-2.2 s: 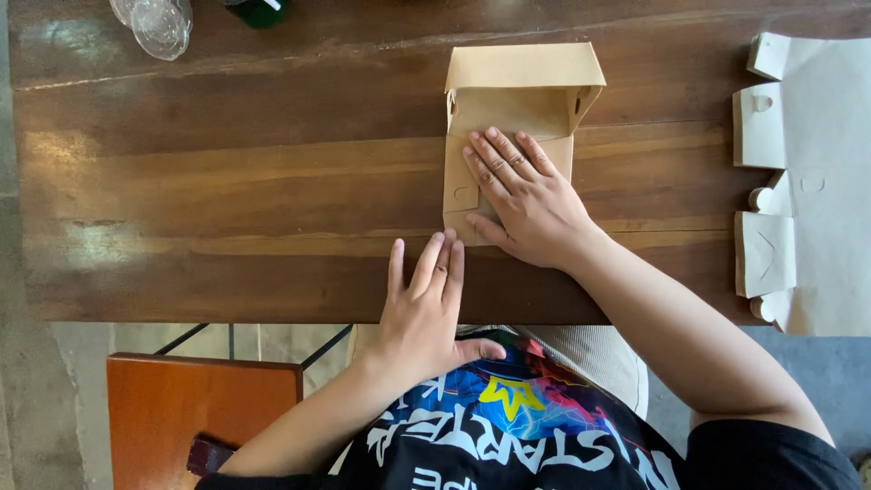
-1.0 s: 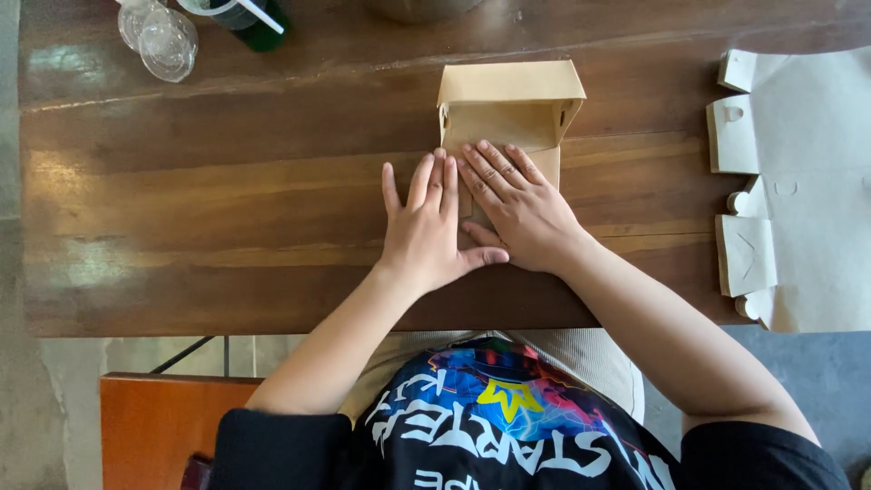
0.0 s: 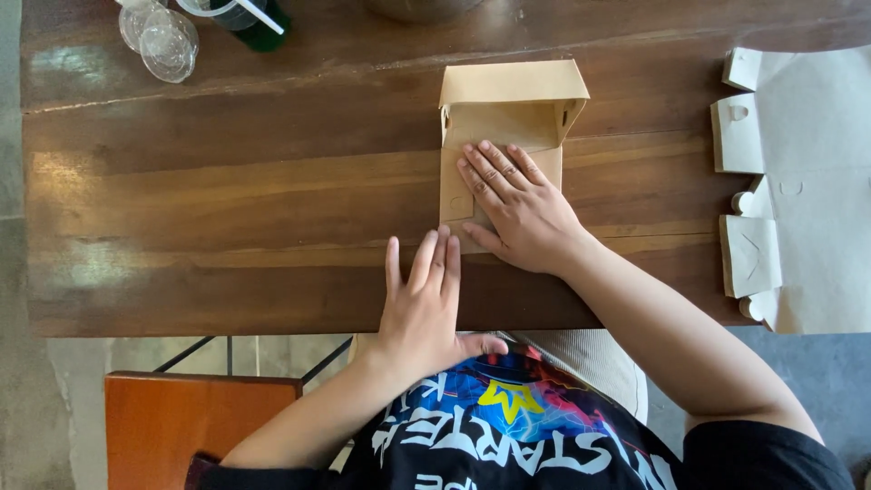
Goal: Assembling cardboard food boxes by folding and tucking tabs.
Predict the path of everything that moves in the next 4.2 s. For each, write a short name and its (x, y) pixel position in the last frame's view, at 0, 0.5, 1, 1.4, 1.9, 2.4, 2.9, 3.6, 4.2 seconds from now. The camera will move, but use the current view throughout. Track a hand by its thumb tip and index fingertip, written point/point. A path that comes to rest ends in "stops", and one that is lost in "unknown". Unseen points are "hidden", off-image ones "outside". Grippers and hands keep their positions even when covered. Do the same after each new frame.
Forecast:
left hand: (510, 352)/(456, 242) (503, 269)/(451, 169) (508, 312)/(450, 208) (508, 335)/(453, 225) (505, 269)/(452, 169) (504, 345)/(456, 237) (508, 327)/(457, 222) (508, 322)/(456, 214) (513, 272)/(460, 172)

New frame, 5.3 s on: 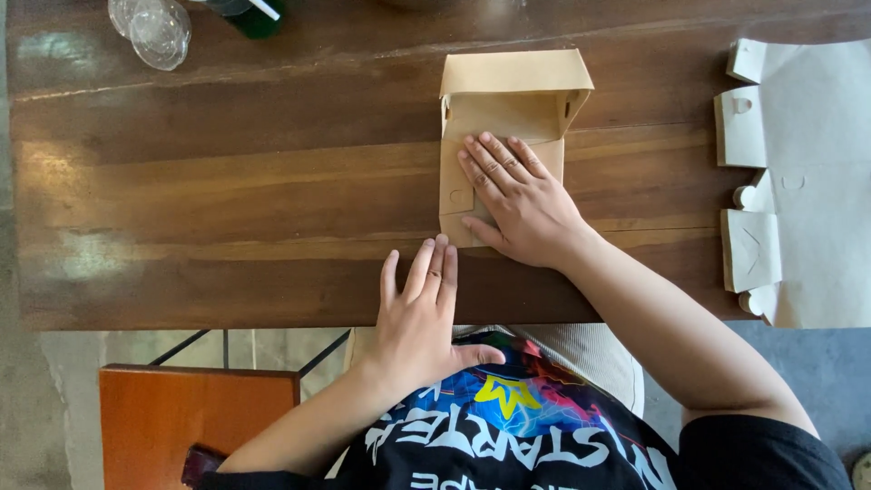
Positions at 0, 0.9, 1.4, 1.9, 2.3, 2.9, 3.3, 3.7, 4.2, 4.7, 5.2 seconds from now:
left hand: (506, 361)/(454, 250) (508, 316)/(454, 212) (508, 345)/(457, 235) (506, 273)/(454, 168) (505, 326)/(452, 220) (503, 352)/(454, 245) (505, 268)/(453, 165) (497, 352)/(451, 243) (496, 238)/(433, 139) (419, 193)/(411, 157) (422, 190)/(414, 160)
right hand: (463, 225)/(461, 154) (465, 227)/(461, 156) (464, 226)/(463, 154) (465, 226)/(464, 155) (464, 227)/(462, 154) (464, 224)/(462, 155) (466, 227)/(463, 155) (464, 226)/(462, 154) (474, 217)/(480, 144) (470, 249)/(486, 194) (457, 261)/(475, 203)

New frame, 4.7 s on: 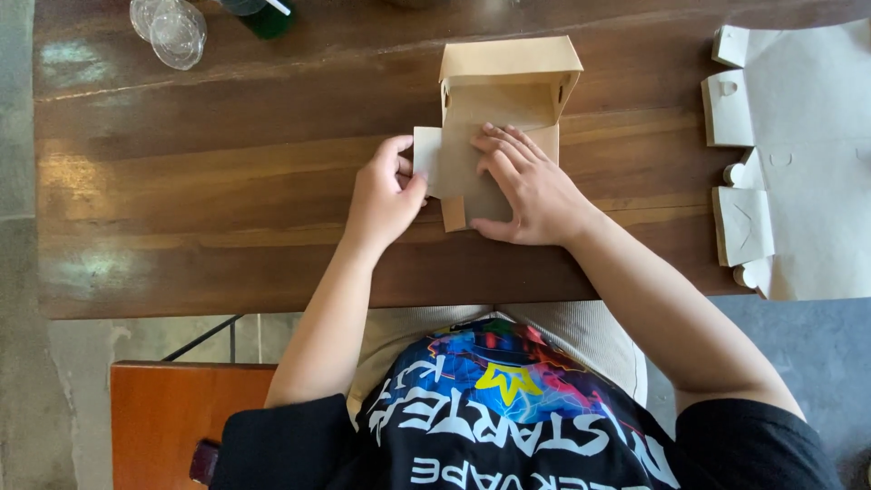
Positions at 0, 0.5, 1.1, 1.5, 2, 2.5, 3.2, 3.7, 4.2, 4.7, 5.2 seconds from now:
brown cardboard food box: (504, 135) (502, 133) (494, 135) (498, 131) (496, 131) (486, 127) (495, 132) (498, 134) (507, 136) (514, 122) (510, 114)
left hand: (419, 176)/(412, 142) (422, 172)/(414, 145) (409, 158)/(401, 133) (414, 161)/(408, 135) (454, 184)/(454, 160) (446, 181)/(450, 161) (450, 180)/(459, 160) (457, 186)/(466, 168) (458, 250)/(471, 176) (477, 197)/(491, 154) (578, 183)/(571, 151)
right hand: (469, 228)/(483, 173) (456, 239)/(472, 182) (454, 241)/(462, 181) (452, 238)/(459, 179) (458, 220)/(461, 146) (448, 219)/(448, 167) (509, 167)/(497, 155) (555, 187)/(562, 169) (554, 211)/(546, 176) (560, 190)/(578, 168) (582, 158)/(580, 161)

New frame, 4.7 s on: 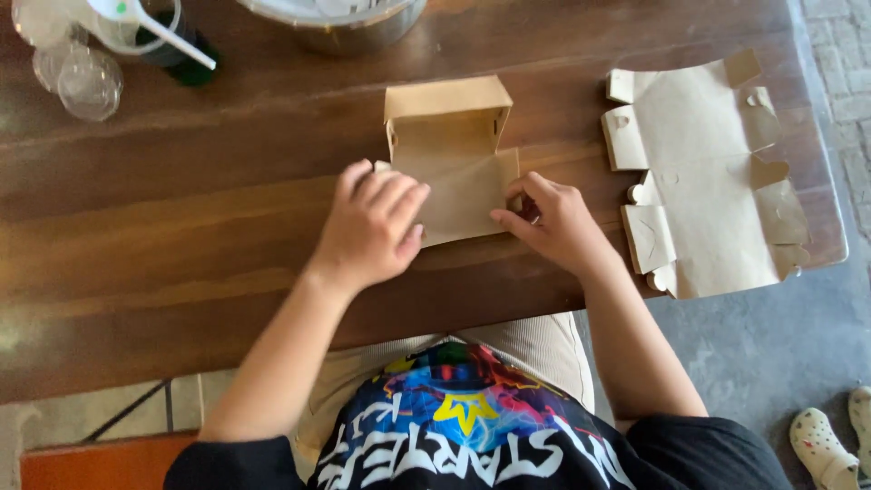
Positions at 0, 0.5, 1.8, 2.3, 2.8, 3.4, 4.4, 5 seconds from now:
brown cardboard food box: (446, 159) (442, 151) (439, 144) (439, 142) (438, 143) (445, 142) (447, 143) (442, 148)
left hand: (419, 230)/(428, 190) (509, 210)/(500, 182) (495, 188)/(501, 175) (499, 186)/(497, 173) (498, 190)/(499, 176) (494, 188)/(496, 175) (499, 177)/(509, 169) (505, 182)/(515, 169)
right hand: (494, 218)/(508, 197) (510, 187)/(509, 190) (511, 189)/(516, 171) (516, 184)/(516, 167) (509, 188)/(518, 170) (507, 191)/(521, 174) (518, 187)/(520, 170) (525, 183)/(529, 168)

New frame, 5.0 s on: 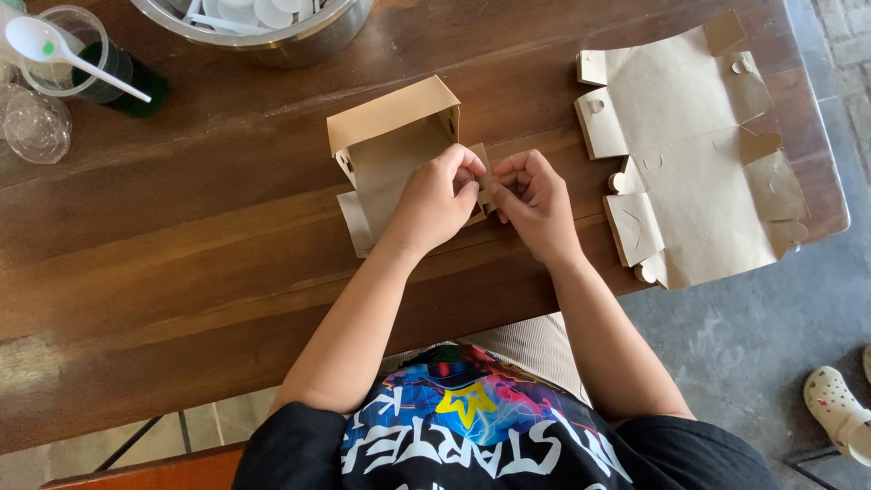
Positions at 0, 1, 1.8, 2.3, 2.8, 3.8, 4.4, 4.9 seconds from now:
brown cardboard food box: (403, 161) (424, 145) (421, 140) (421, 135) (418, 136) (421, 133) (426, 134) (429, 135)
left hand: (473, 189)/(483, 174) (472, 187)/(479, 177) (376, 217)/(365, 201) (382, 210)/(368, 187) (378, 214)/(367, 188) (381, 209)/(364, 186) (380, 206)/(362, 183) (379, 202)/(359, 181)
right hand: (494, 189)/(497, 173) (477, 202)/(486, 189) (409, 224)/(420, 203) (401, 222)/(397, 199) (394, 220)/(389, 201) stops

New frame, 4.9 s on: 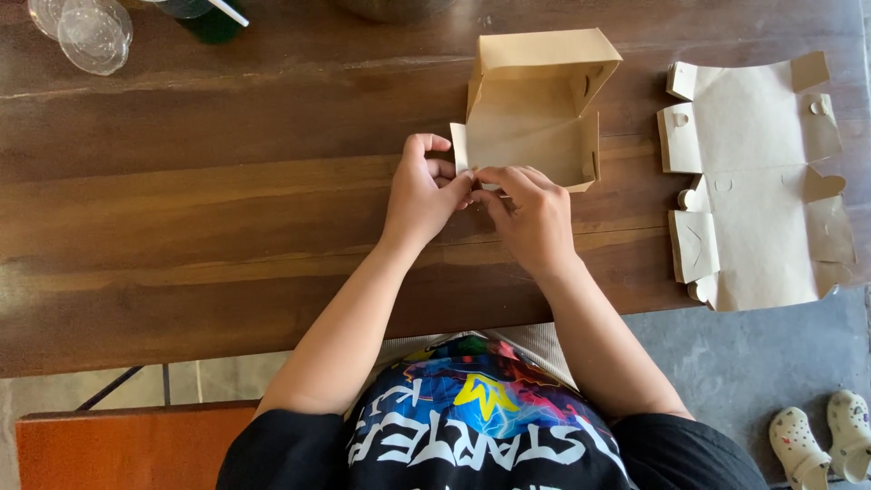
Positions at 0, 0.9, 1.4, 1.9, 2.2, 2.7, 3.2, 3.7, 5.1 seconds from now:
brown cardboard food box: (535, 114) (537, 113) (533, 111) (540, 113) (542, 114) (543, 113) (551, 117) (538, 130) (511, 167)
left hand: (467, 175)/(447, 150) (472, 171)/(452, 149) (476, 174)/(455, 153) (472, 178)/(455, 150) (470, 179)/(453, 152) (472, 182)/(459, 154) (472, 174)/(459, 150) (465, 193)/(473, 171) (469, 236)/(455, 214)
right hand: (477, 191)/(478, 176) (481, 190)/(477, 175) (480, 193)/(478, 174) (495, 183)/(480, 167) (493, 183)/(482, 171) (492, 182)/(482, 167) (488, 178)/(482, 167) (485, 204)/(489, 192) (557, 167)/(550, 142)

